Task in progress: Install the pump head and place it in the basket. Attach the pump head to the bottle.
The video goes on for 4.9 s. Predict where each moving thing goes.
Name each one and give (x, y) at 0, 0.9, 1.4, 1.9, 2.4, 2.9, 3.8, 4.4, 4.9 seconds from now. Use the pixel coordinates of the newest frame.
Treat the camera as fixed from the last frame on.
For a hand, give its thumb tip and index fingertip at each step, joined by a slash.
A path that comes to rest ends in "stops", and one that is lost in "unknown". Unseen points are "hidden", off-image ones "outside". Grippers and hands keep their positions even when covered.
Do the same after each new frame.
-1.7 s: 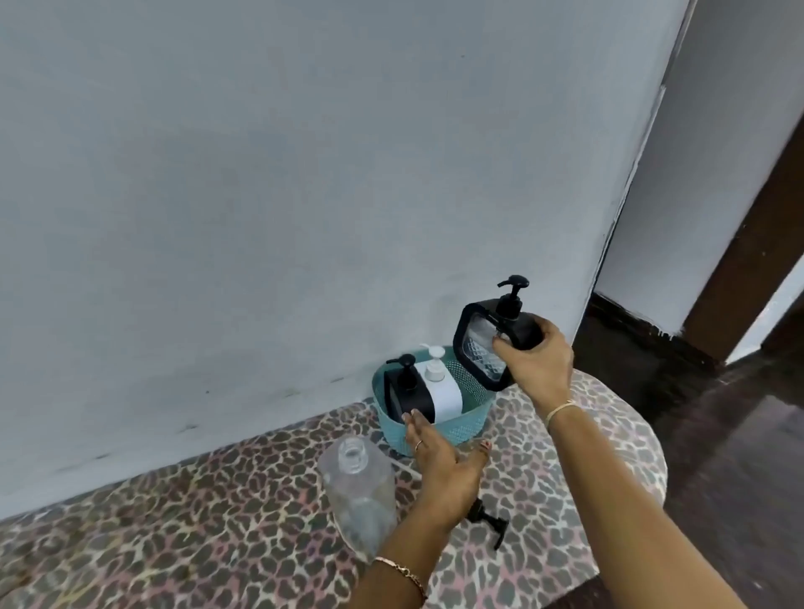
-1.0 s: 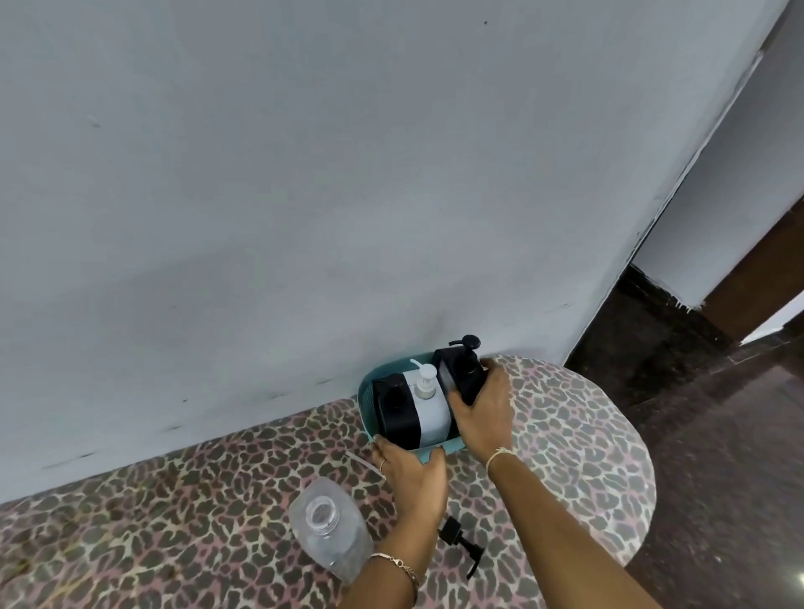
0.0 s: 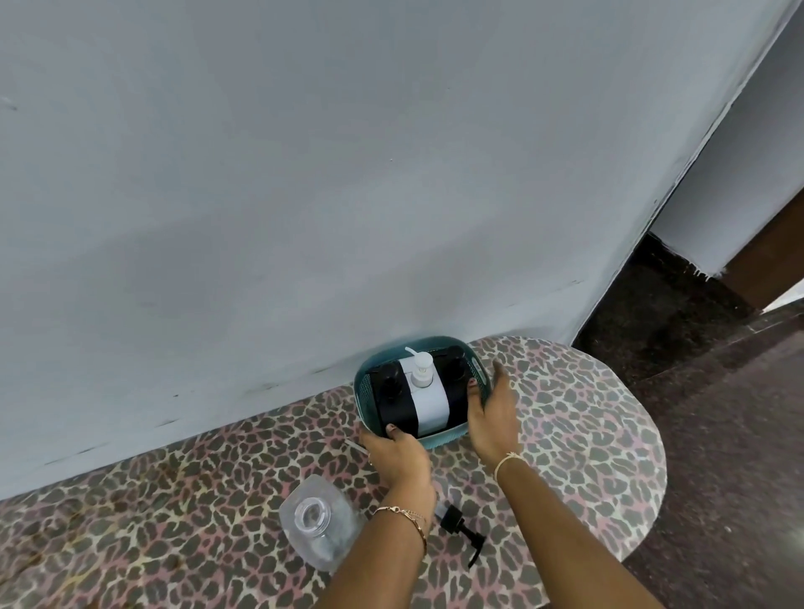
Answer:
teal plastic basket: (422, 393) (403, 394) (399, 411) stops
clear plastic bottle: (323, 525) (323, 525) (323, 525) (329, 517) (279, 508) (232, 500) (276, 472) (306, 451) (261, 484)
black pump head with tube: (455, 521) (455, 521) (455, 515) (455, 505) (452, 480) (415, 446) (376, 423) (314, 426) (245, 417)
left hand: (390, 430)/(380, 427) (391, 432)/(355, 426) (368, 422)/(342, 379) (381, 586)/(290, 482) (312, 549)/(246, 494) (254, 545)/(177, 481) (290, 516)/(233, 446) (325, 498)/(270, 420) (282, 502)/(219, 425)
right hand: (470, 383)/(486, 363) (462, 394)/(468, 378) (452, 497)/(462, 466) (447, 522)/(453, 497) (435, 507)/(434, 465) (406, 482)/(389, 447) (373, 452)/(353, 420) (320, 445)/(299, 398) (216, 453)/(247, 415)

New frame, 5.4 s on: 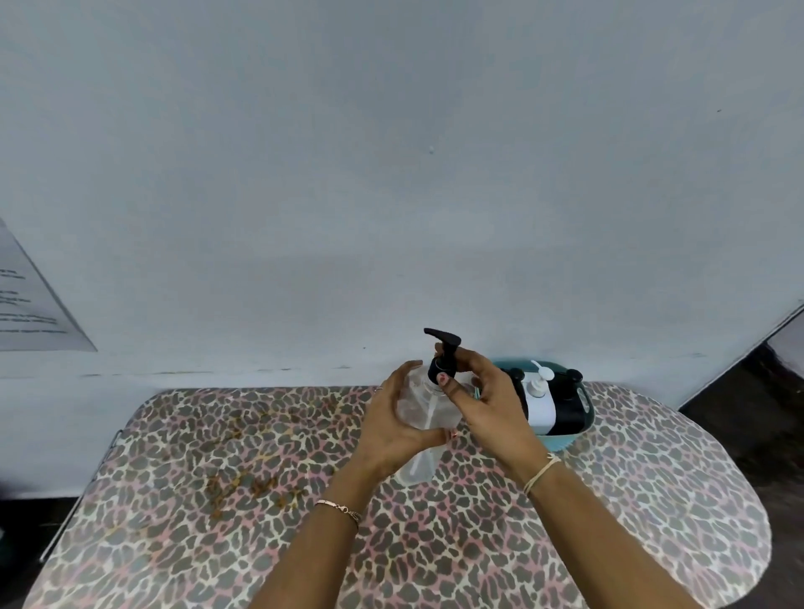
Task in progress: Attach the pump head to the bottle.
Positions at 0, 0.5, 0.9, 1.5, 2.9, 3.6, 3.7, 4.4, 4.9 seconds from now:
clear plastic bottle: (425, 422) (423, 426) (423, 425) (429, 423) (430, 414) (430, 431) (432, 427) (435, 418) (409, 413)
black pump head with tube: (443, 362) (440, 362) (438, 361) (445, 357) (450, 344) (457, 353) (458, 354) (448, 362) (407, 392)
left hand: (453, 433)/(421, 362) (451, 438)/(423, 366) (451, 435)/(424, 365) (461, 432)/(432, 358) (461, 419)/(432, 351) (456, 438)/(454, 366) (463, 437)/(453, 363) (476, 436)/(445, 370) (441, 434)/(404, 382)
right hand: (436, 373)/(436, 348) (424, 373)/(428, 355) (424, 369)/(431, 342) (424, 369)/(445, 347) (428, 354)/(432, 340) (435, 352)/(456, 364) (437, 352)/(457, 366) (427, 360)/(446, 371) (467, 433)/(469, 414)

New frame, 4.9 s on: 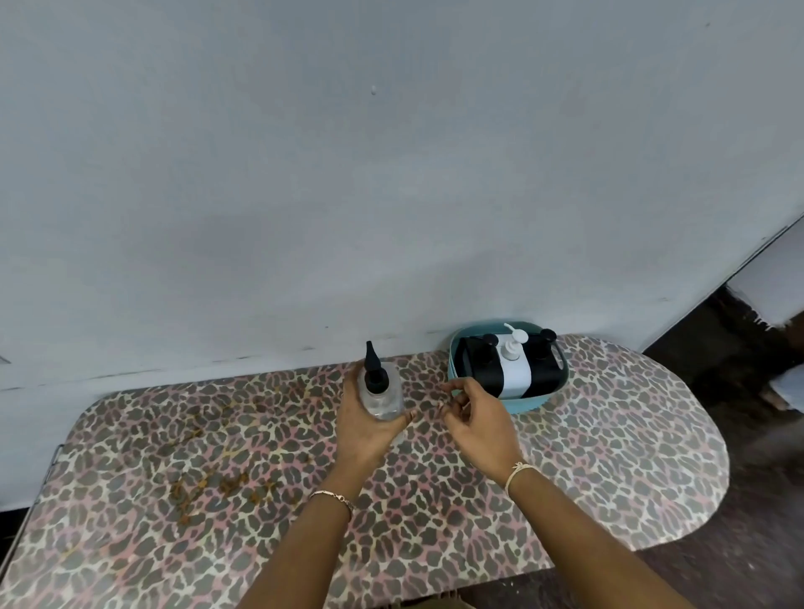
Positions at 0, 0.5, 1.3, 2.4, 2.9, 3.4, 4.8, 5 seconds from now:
teal plastic basket: (507, 368) (507, 368) (513, 368) (471, 366) stops
clear plastic bottle: (381, 394) (384, 394) (385, 406) (385, 406) (385, 406) (386, 408) (590, 363) (576, 343)
black pump head with tube: (376, 374) (383, 375) (383, 375) (383, 375) (383, 375) (386, 374) (614, 324) (595, 309)
left hand: (415, 414)/(372, 363) (428, 416)/(368, 364) (473, 392)/(452, 380) (428, 387)/(422, 378) (453, 421)/(448, 401) (361, 427)/(350, 402) (624, 381)/(591, 321) (610, 356)/(574, 306)
right hand: (442, 409)/(444, 390) (454, 413)/(451, 395) (558, 383)/(576, 379) (525, 366)/(514, 367) (498, 401)/(527, 380) (366, 399)/(396, 351) (589, 348)/(621, 315) (576, 331)/(595, 311)

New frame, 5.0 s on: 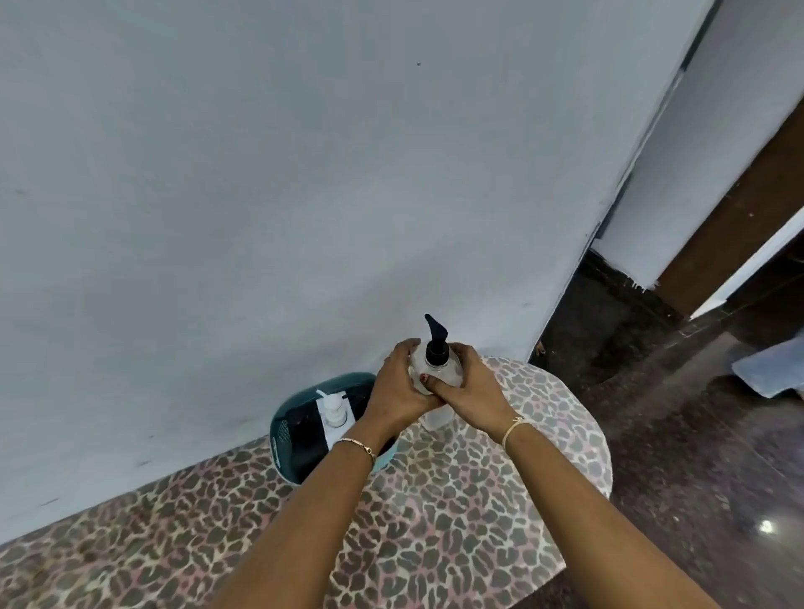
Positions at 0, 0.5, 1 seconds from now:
clear plastic bottle: (436, 382) (419, 375) (418, 376)
black pump head with tube: (437, 348) (419, 341) (418, 341)
left hand: (456, 398)/(422, 345) (437, 384)/(408, 338) (433, 386)/(404, 333)
right hand: (421, 377)/(442, 346) (408, 366)/(426, 341) (411, 359)/(428, 329)

